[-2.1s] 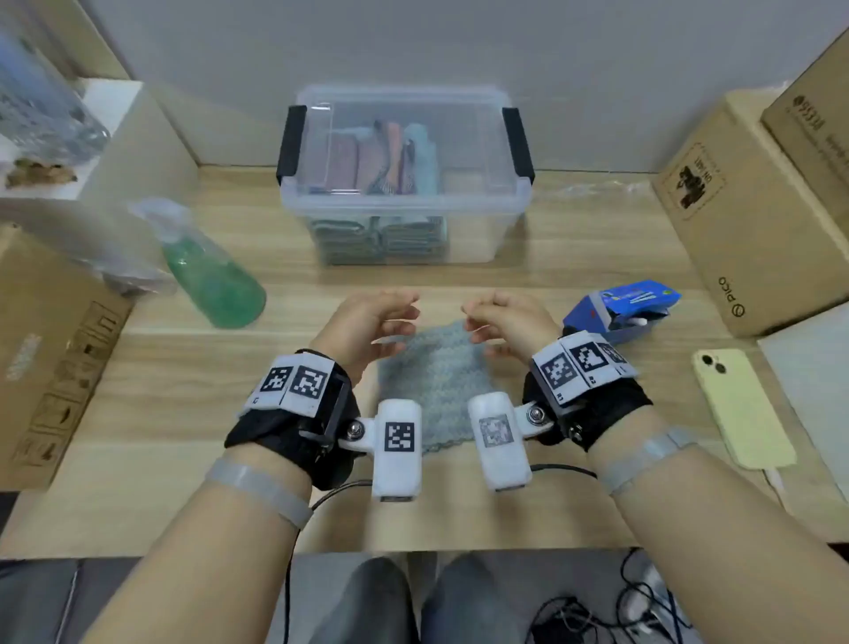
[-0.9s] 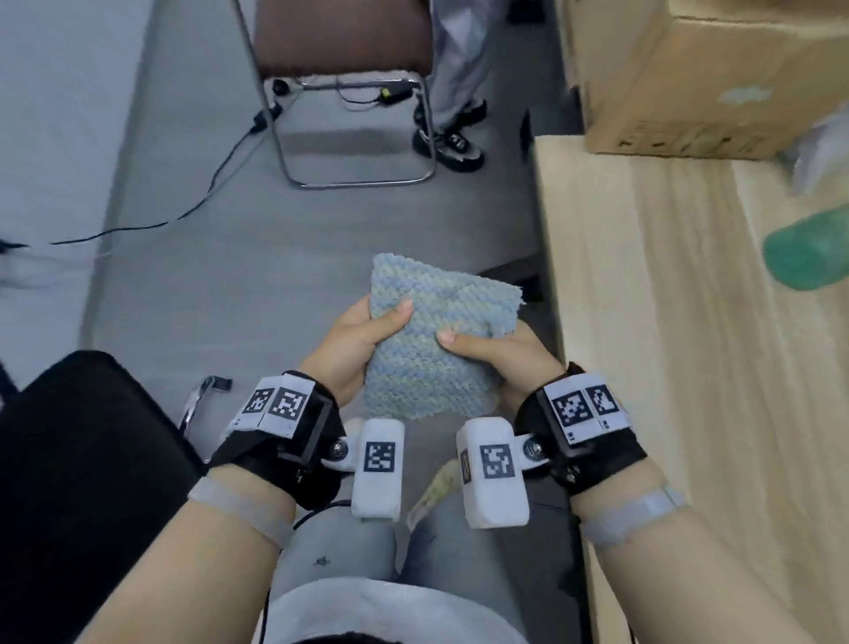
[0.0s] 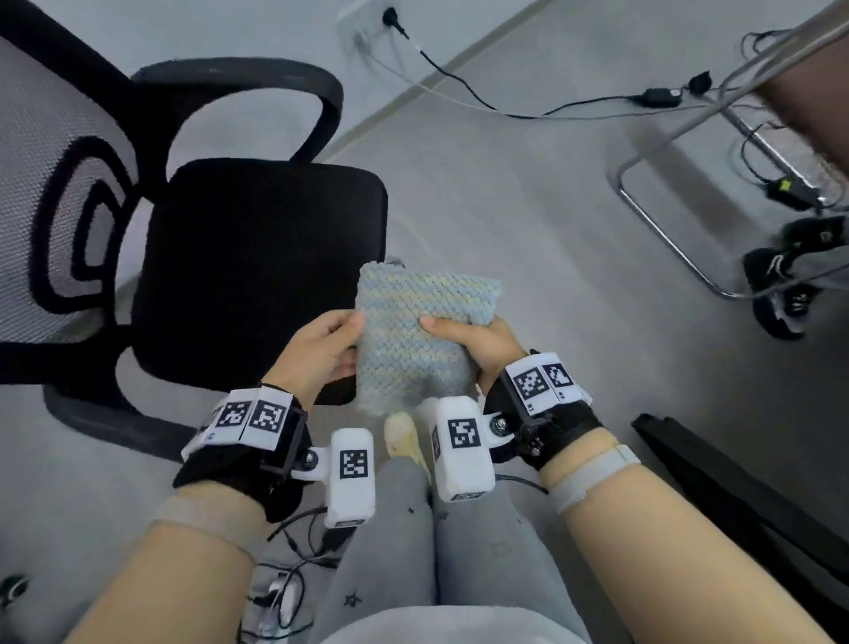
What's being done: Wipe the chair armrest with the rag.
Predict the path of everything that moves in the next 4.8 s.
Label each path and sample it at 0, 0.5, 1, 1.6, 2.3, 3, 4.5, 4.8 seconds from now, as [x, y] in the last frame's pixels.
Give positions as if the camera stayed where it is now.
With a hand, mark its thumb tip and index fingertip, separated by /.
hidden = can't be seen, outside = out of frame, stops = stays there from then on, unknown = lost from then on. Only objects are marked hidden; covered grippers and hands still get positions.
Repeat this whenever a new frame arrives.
blue-green knitted rag: [418, 332] [307, 376] [264, 385] [360, 332] [272, 386] [294, 387] [403, 333] [379, 343]
black mesh-back office chair: [259, 272] [259, 272] [270, 260] [301, 250] [316, 245] [311, 249] [295, 262] [312, 256]
left hand: [362, 314]/[377, 314] [122, 420]/[143, 436] [205, 409]/[219, 405] [305, 377]/[320, 377] [242, 389]/[248, 372] [247, 381]/[251, 364] [285, 388]/[272, 397] [348, 362]/[360, 356]
right hand: [420, 325]/[425, 312] [325, 366]/[333, 357] [267, 393]/[279, 390] [371, 336]/[382, 333] [287, 436]/[266, 419] [319, 429]/[302, 415] [414, 348]/[426, 301] [376, 367]/[368, 323]

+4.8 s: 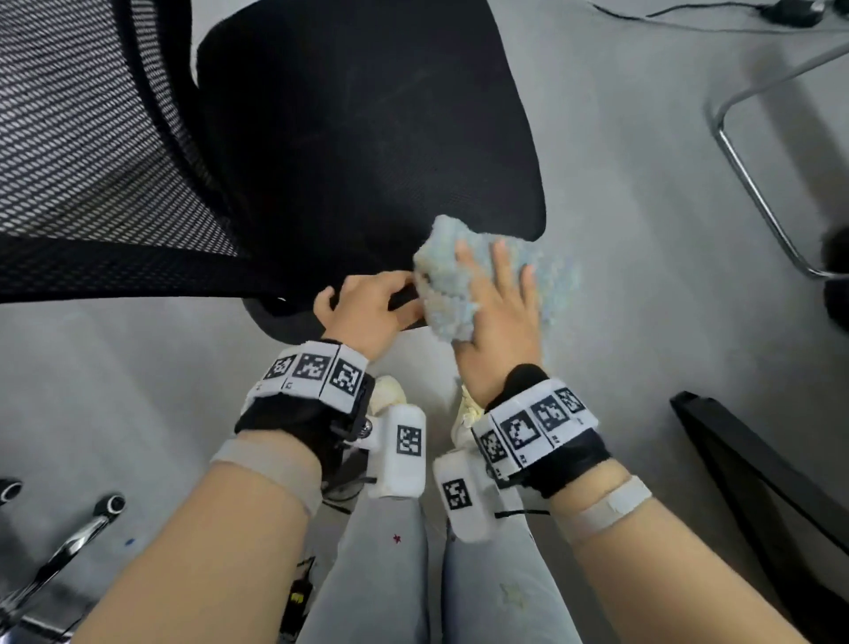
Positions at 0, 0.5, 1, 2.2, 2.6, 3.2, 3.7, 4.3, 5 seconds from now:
blue-green knitted rag: [480, 276] [557, 251] [585, 236] [568, 230] [402, 306] [498, 251] [414, 238] outside outside
black mesh-back office chair: [378, 139] [386, 152] [393, 149] [389, 168] [384, 160] [345, 127] [279, 111] outside outside
left hand: [411, 298]/[424, 292] [419, 288]/[422, 274] [433, 289]/[445, 279] [374, 264]/[419, 291] [333, 219]/[401, 275] [370, 260]/[388, 303] [354, 227]/[371, 254] outside outside
right hand: [451, 310]/[447, 247] [533, 271]/[534, 265] [559, 231]/[565, 226] [546, 264]/[576, 203] [395, 370]/[387, 351] [474, 265]/[471, 270] [390, 232]/[400, 239] outside outside

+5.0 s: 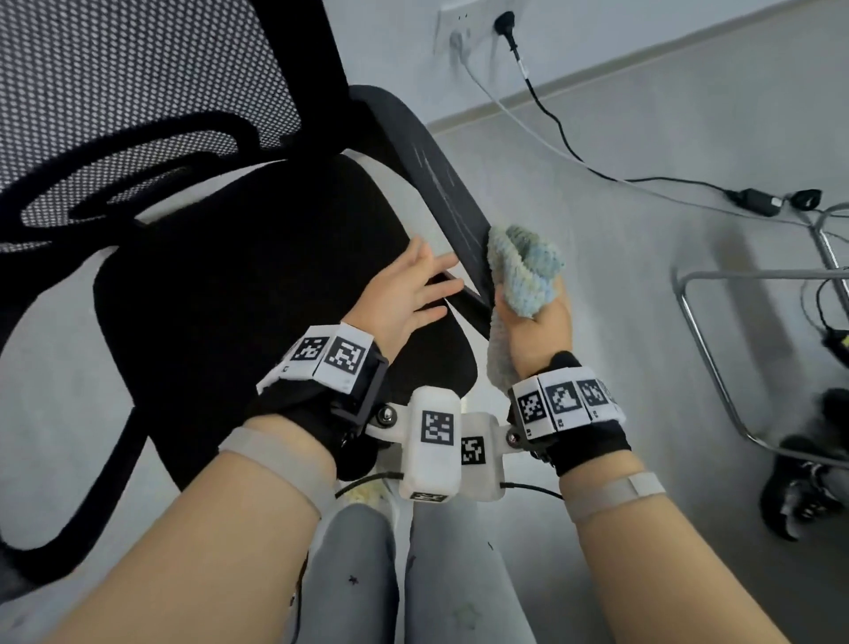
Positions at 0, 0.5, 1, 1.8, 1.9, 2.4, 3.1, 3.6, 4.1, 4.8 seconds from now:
blue-green knitted rag: [523, 272] [563, 380] [448, 417] [459, 326] [457, 381] [461, 453] [534, 351] [549, 431] [449, 369] [460, 233]
black mesh-back office chair: [272, 305] [251, 376] [255, 389] [263, 382] [267, 382] [267, 384] [286, 388] [287, 388] [267, 366] [262, 351]
left hand: [429, 245]/[415, 231] [428, 363]/[449, 348] [401, 345]/[457, 365] [430, 332]/[453, 347] [444, 344]/[462, 353] [453, 380]/[467, 368] [458, 362]/[454, 386] [455, 382]/[451, 407] [451, 413]/[453, 392] [455, 408]/[443, 395]
right hand: [494, 289]/[505, 274] [530, 371]/[538, 362] [457, 449]/[430, 406] [472, 347]/[468, 298] [471, 405]/[452, 369] [461, 467]/[448, 442] [516, 361]/[529, 330] [532, 445]/[527, 416] [464, 389]/[458, 381] [474, 243]/[487, 240]

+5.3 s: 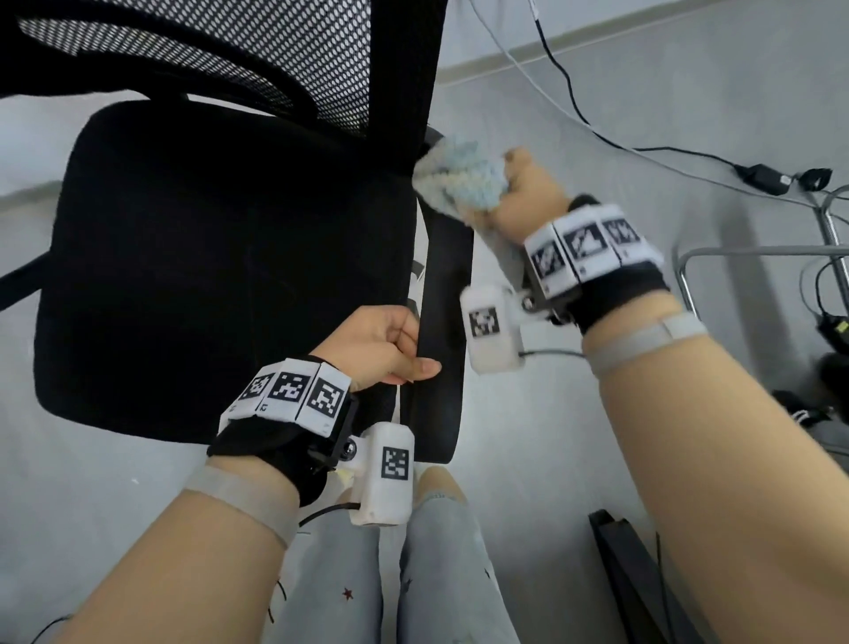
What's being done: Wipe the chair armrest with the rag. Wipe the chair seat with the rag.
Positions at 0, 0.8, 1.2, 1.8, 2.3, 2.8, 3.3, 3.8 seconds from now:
blue-green knitted rag: [459, 179] [450, 207] [467, 312] [487, 336] [481, 403] [363, 377] [389, 364] [401, 360]
black mesh-back office chair: [228, 272] [237, 289] [231, 296] [231, 299] [211, 296] [198, 284] [236, 272] [245, 277]
left hand: [440, 369]/[422, 351] [436, 358]/[437, 345] [439, 330]/[443, 301] [451, 318]/[453, 326] [378, 342]/[391, 345] [122, 373]/[66, 331] [171, 390]/[100, 347] [194, 410]/[120, 346]
right hand: [454, 196]/[468, 195] [443, 237]/[466, 250] [471, 345]/[475, 351] [485, 360]/[496, 335] [490, 419]/[480, 406] [346, 387]/[359, 387] [386, 385]/[395, 372] [393, 376]/[407, 374]

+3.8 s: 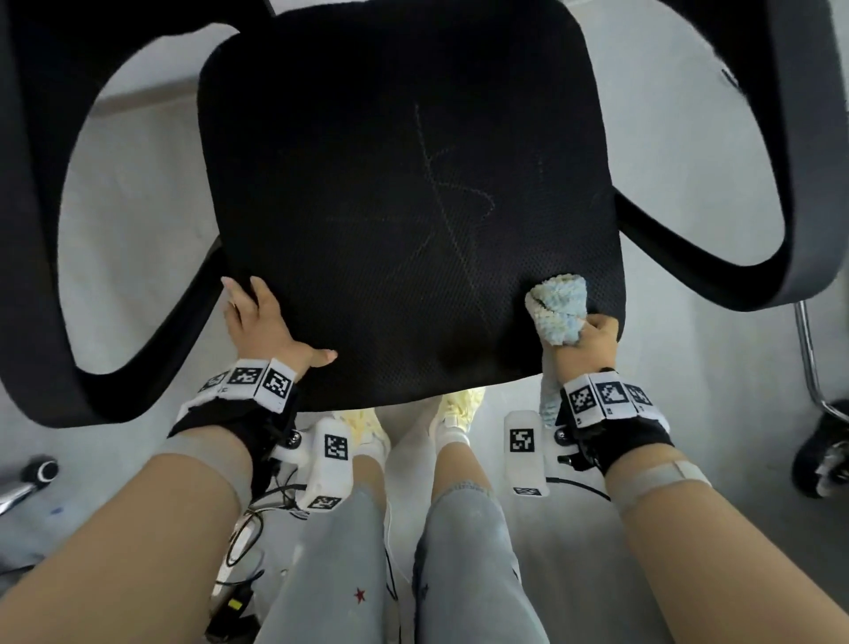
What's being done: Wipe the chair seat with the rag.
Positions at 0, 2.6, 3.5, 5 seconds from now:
blue-green knitted rag: [556, 313] [387, 181] [524, 153] [461, 232]
left hand: [334, 352]/[254, 275] [352, 304]/[310, 225] [359, 311]/[307, 224] [342, 323]/[292, 222]
right hand: [549, 330]/[560, 329] [400, 197]/[410, 144] [530, 179]/[534, 120] [479, 252]/[459, 200]

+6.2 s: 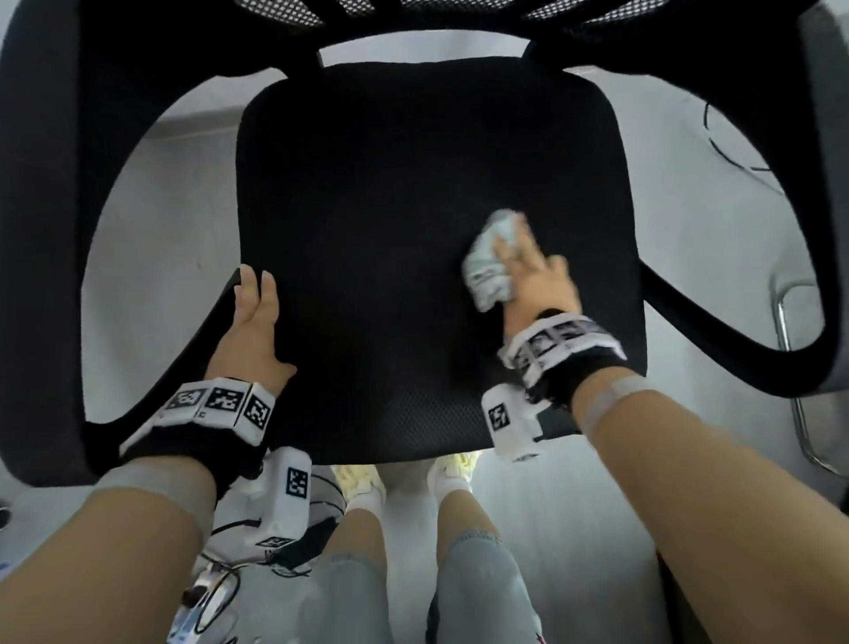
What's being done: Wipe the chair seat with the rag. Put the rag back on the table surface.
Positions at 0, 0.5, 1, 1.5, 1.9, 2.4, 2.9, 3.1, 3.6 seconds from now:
blue-green knitted rag: [491, 260] [372, 408] [559, 368] [507, 364] [565, 388] [630, 543] outside outside outside
left hand: [287, 365]/[264, 270] [281, 400]/[261, 317] [292, 411]/[266, 324] [286, 392]/[261, 320] [444, 390]/[379, 311] [631, 535]/[623, 506] outside outside outside
right hand: [504, 295]/[491, 230] [407, 411]/[358, 380] [560, 415]/[571, 343] [527, 384]/[493, 338] [557, 375]/[554, 348] [655, 543]/[639, 506] outside outside outside

